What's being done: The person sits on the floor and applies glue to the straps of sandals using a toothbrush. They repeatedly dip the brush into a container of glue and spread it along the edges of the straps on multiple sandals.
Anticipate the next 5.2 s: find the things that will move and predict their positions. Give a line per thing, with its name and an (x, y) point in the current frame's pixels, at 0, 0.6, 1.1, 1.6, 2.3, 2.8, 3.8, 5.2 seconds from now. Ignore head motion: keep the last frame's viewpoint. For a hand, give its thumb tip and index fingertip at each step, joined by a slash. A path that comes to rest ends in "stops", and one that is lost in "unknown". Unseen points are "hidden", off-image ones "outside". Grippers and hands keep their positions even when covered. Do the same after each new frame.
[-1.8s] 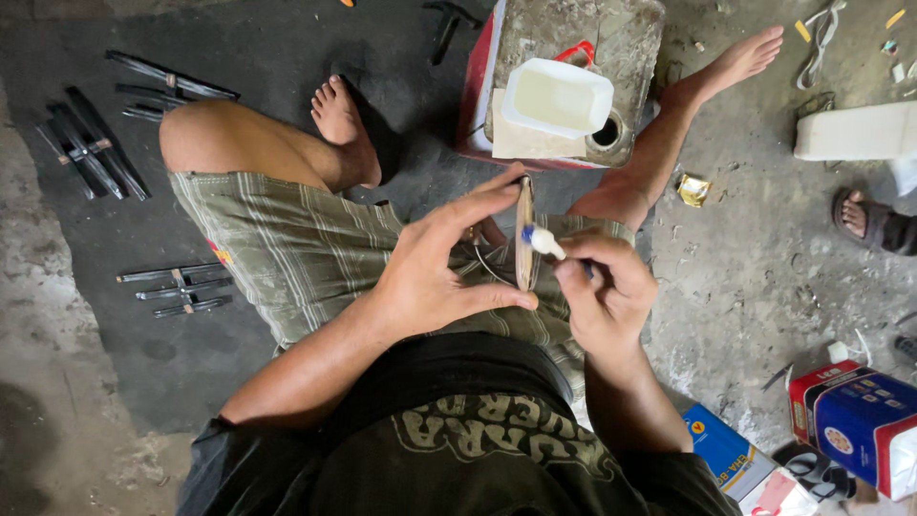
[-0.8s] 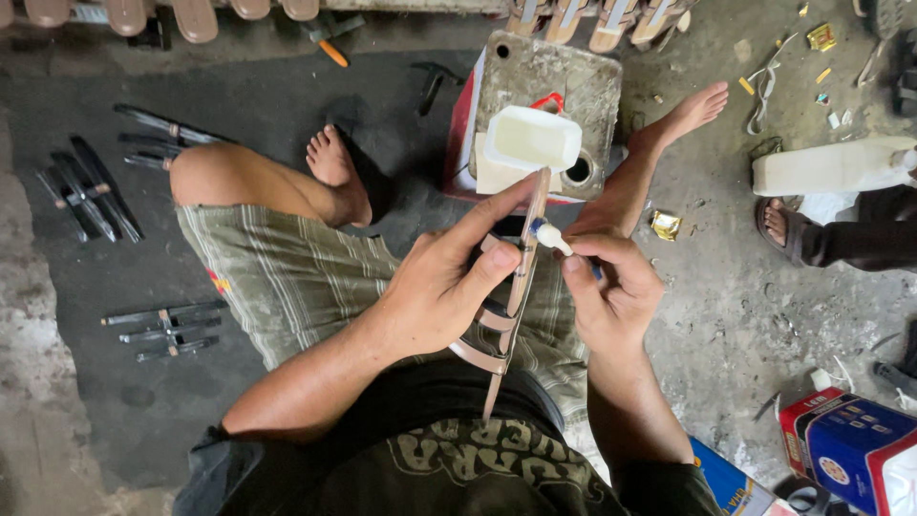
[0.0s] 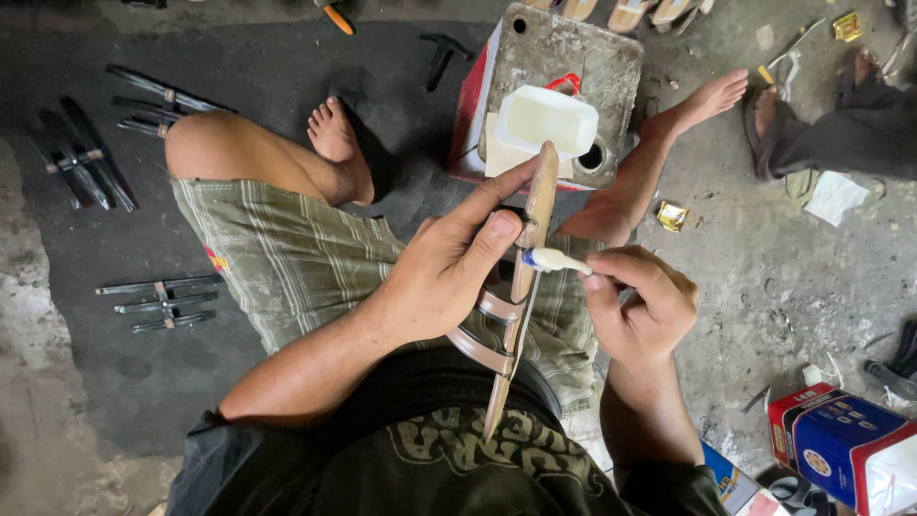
white and blue toothbrush: (585, 268) (587, 277) (587, 291) (546, 280) (585, 132) (555, 267) (567, 276) (599, 324)
tan strappy sandal: (519, 290) (521, 293) (516, 291) (475, 261) (457, 267) (499, 276) (501, 269) (476, 208)
left hand: (513, 219)/(527, 159) (502, 221)/(536, 173) (502, 214)/(533, 159) (421, 182)/(466, 151) (437, 244)/(422, 163) (490, 273)/(475, 170) (495, 267)/(467, 165) (466, 250)/(389, 129)
right hand: (593, 264)/(601, 256) (585, 273)/(599, 264) (593, 281)/(604, 276) (560, 277)/(560, 267) (591, 137)/(591, 133) (563, 271)/(565, 259) (575, 277)/(580, 266) (565, 340)/(551, 299)

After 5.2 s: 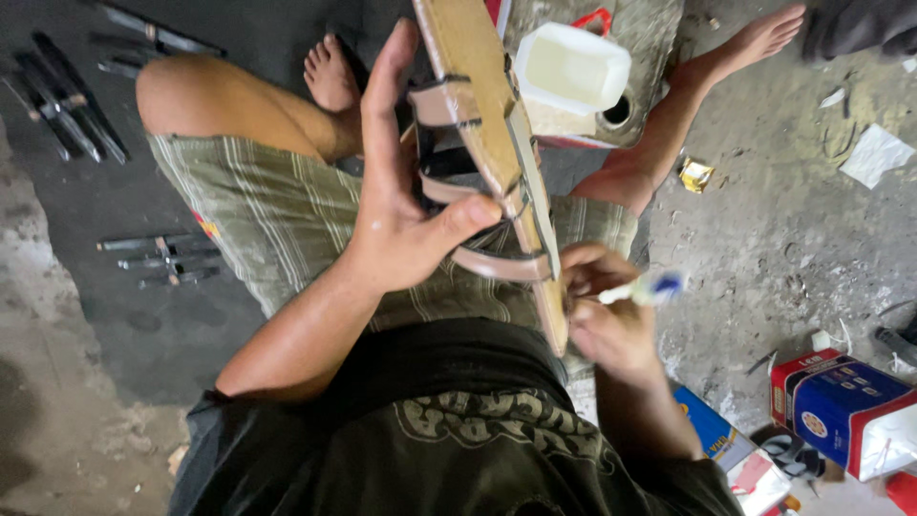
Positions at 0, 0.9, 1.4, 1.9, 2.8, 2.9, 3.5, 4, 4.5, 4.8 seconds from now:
white and blue toothbrush: (619, 294) (613, 142) (545, 212) (559, 230) (575, 235) (576, 234) (611, 265) (647, 224) (603, 79) (616, 78)
tan strappy sandal: (490, 165) (507, 166) (490, 130) (502, 134) (527, 142) (529, 145) (531, 146) (549, 171) (475, 147) (466, 130)
left hand: (478, 215)/(391, 69) (443, 189)/(508, 216) (448, 166)/(497, 157) (466, 174)/(512, 155) (488, 188)/(531, 173) (490, 188)/(532, 169) (528, 208)/(522, 164) (524, 212)/(523, 136) (484, 189)/(452, 125) (468, 182)/(451, 151)
right hand: (581, 310)/(568, 266) (609, 158)/(621, 148) (548, 218)/(553, 209) (569, 232)/(573, 223) (581, 240)/(588, 228) (579, 238)/(590, 227) (578, 208)/(609, 211) (579, 205)/(605, 202) (604, 95)/(598, 76) (625, 98)/(624, 78)

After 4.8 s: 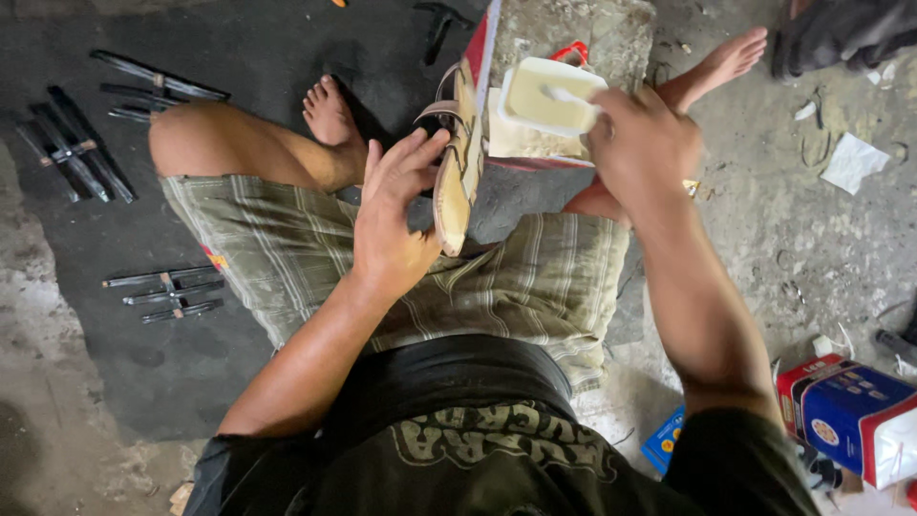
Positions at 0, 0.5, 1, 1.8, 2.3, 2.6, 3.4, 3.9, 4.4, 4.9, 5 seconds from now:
white and blue toothbrush: (595, 106) (529, 250) (538, 269) (569, 261) (585, 250) (593, 253) (602, 254) (606, 261) (607, 286) (604, 294) (608, 303)
tan strappy sandal: (457, 161) (494, 169) (491, 162) (513, 215) (526, 227) (533, 233) (543, 281) (546, 291) (546, 293) (540, 289) (537, 285)
left hand: (461, 208)/(443, 180) (479, 234)/(463, 235) (483, 223)/(485, 210) (496, 259)/(510, 196) (508, 272)/(525, 203) (520, 284)/(526, 195) (538, 344)/(531, 190) (540, 354)/(530, 187) (539, 350)/(518, 178) (526, 330)/(502, 168) (522, 325)/(496, 164)
right hand: (604, 124)/(602, 106) (538, 261)/(534, 244) (538, 276)/(542, 261) (572, 266)/(579, 255) (586, 255)/(597, 243) (590, 257)/(602, 248) (600, 253)/(608, 240) (605, 260)/(615, 248) (610, 286)/(622, 270) (607, 286)/(615, 279) (610, 293)/(616, 286)

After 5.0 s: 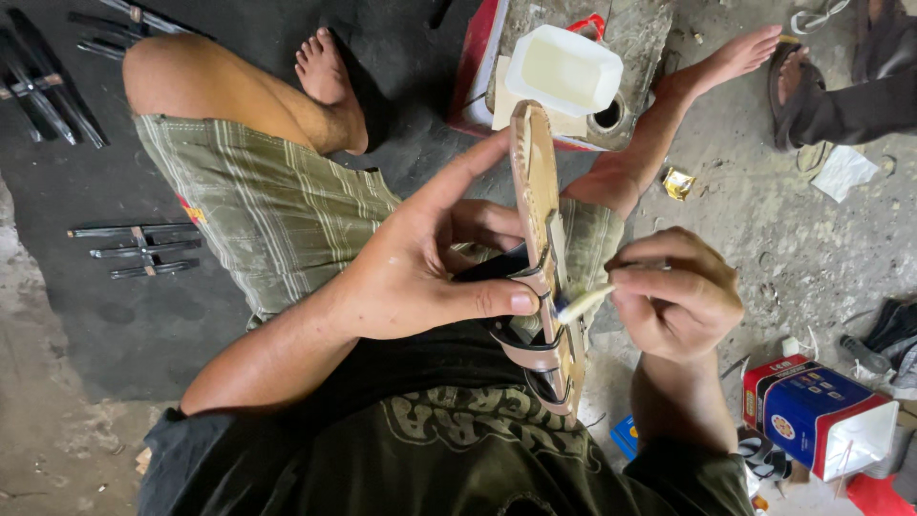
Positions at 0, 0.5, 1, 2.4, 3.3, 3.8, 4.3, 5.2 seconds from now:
white and blue toothbrush: (610, 288) (611, 271) (615, 204) (564, 236) (575, 259) (560, 297) (561, 313) (688, 122)
tan strappy sandal: (545, 264) (550, 274) (547, 282) (510, 216) (513, 209) (510, 197) (506, 199) (556, 231)
left hand: (525, 304)/(511, 129) (532, 314)/(519, 146) (517, 285)/(546, 151) (496, 194)/(502, 175) (499, 185)/(505, 164) (489, 168)/(501, 148) (484, 166)/(493, 143) (477, 217)/(475, 201)
right hand: (613, 278)/(621, 271) (620, 264)/(628, 255) (614, 201)/(616, 187) (570, 238)/(573, 227) (578, 263)/(586, 250) (563, 291)/(571, 278) (560, 305)/(566, 293) (659, 180)/(637, 169)

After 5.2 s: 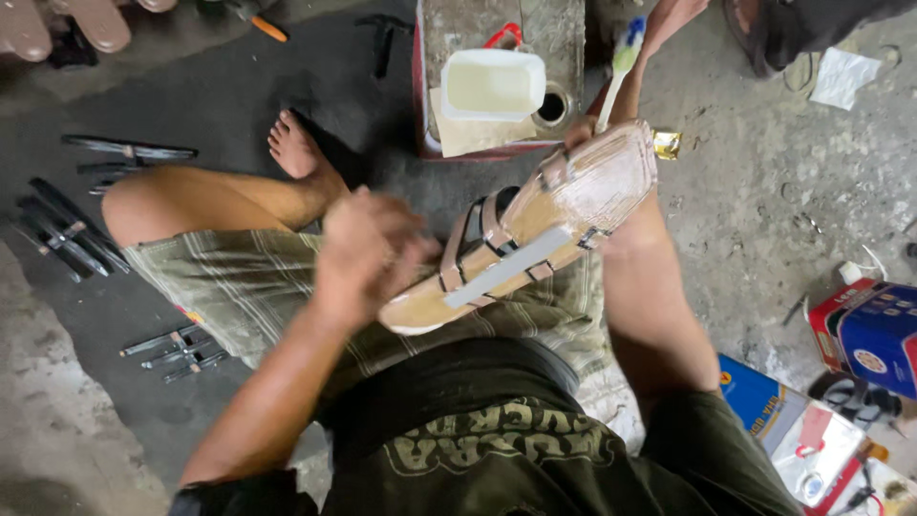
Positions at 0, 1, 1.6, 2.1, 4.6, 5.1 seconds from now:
white and blue toothbrush: (612, 95) (638, 98) (668, 152) (663, 149) (588, 188) (542, 193)
tan strappy sandal: (523, 234) outside outside outside hidden hidden
tan strappy sandal: hidden hidden hidden hidden (491, 82) (426, 111)
left hand: (440, 244)/(429, 231) outside outside outside unknown
right hand: (603, 157)/(582, 152) (600, 94)/(606, 102) (642, 135)/(642, 145) (637, 134)/(638, 147) (519, 202)/(546, 205) (512, 224)/(533, 211)

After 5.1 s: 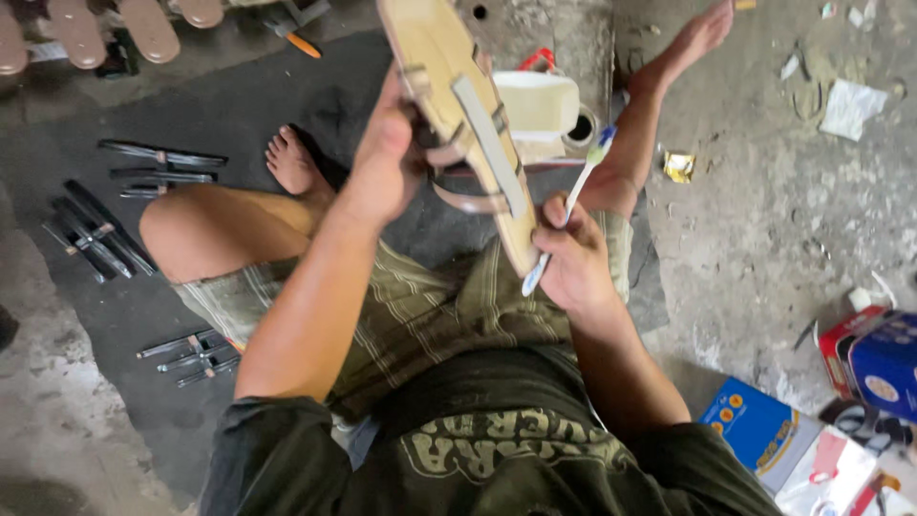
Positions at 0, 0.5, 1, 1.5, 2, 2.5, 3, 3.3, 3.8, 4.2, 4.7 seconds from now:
white and blue toothbrush: (569, 208) (561, 117) (596, 171) (551, 210) (554, 216) (558, 225) (553, 235) (565, 227) (568, 215) (562, 225) (568, 237)
tan strappy sandal: (466, 126) (423, 166) (448, 150) (494, 158) (502, 176) (509, 205) (504, 208) (505, 212) (505, 251) (492, 266) (492, 272)
left hand: (387, 113)/(426, 44) (334, 122)/(400, 80) (484, 228)/(420, 128) (506, 258)/(487, 203) (506, 269)/(481, 212) (510, 284)/(492, 198) (511, 292)/(485, 173) (512, 293)/(494, 163) (501, 292)/(507, 157) (483, 257)/(495, 141) (472, 217)/(485, 134)
right hand: (539, 236)/(559, 224) (576, 148)/(562, 113) (600, 180)/(594, 167) (561, 220)/(560, 204) (557, 228)/(557, 215) (559, 231)/(563, 220) (554, 235)/(560, 225) (560, 234)/(570, 225) (569, 218)/(577, 209) (558, 224)/(567, 216) (571, 233)/(578, 223)

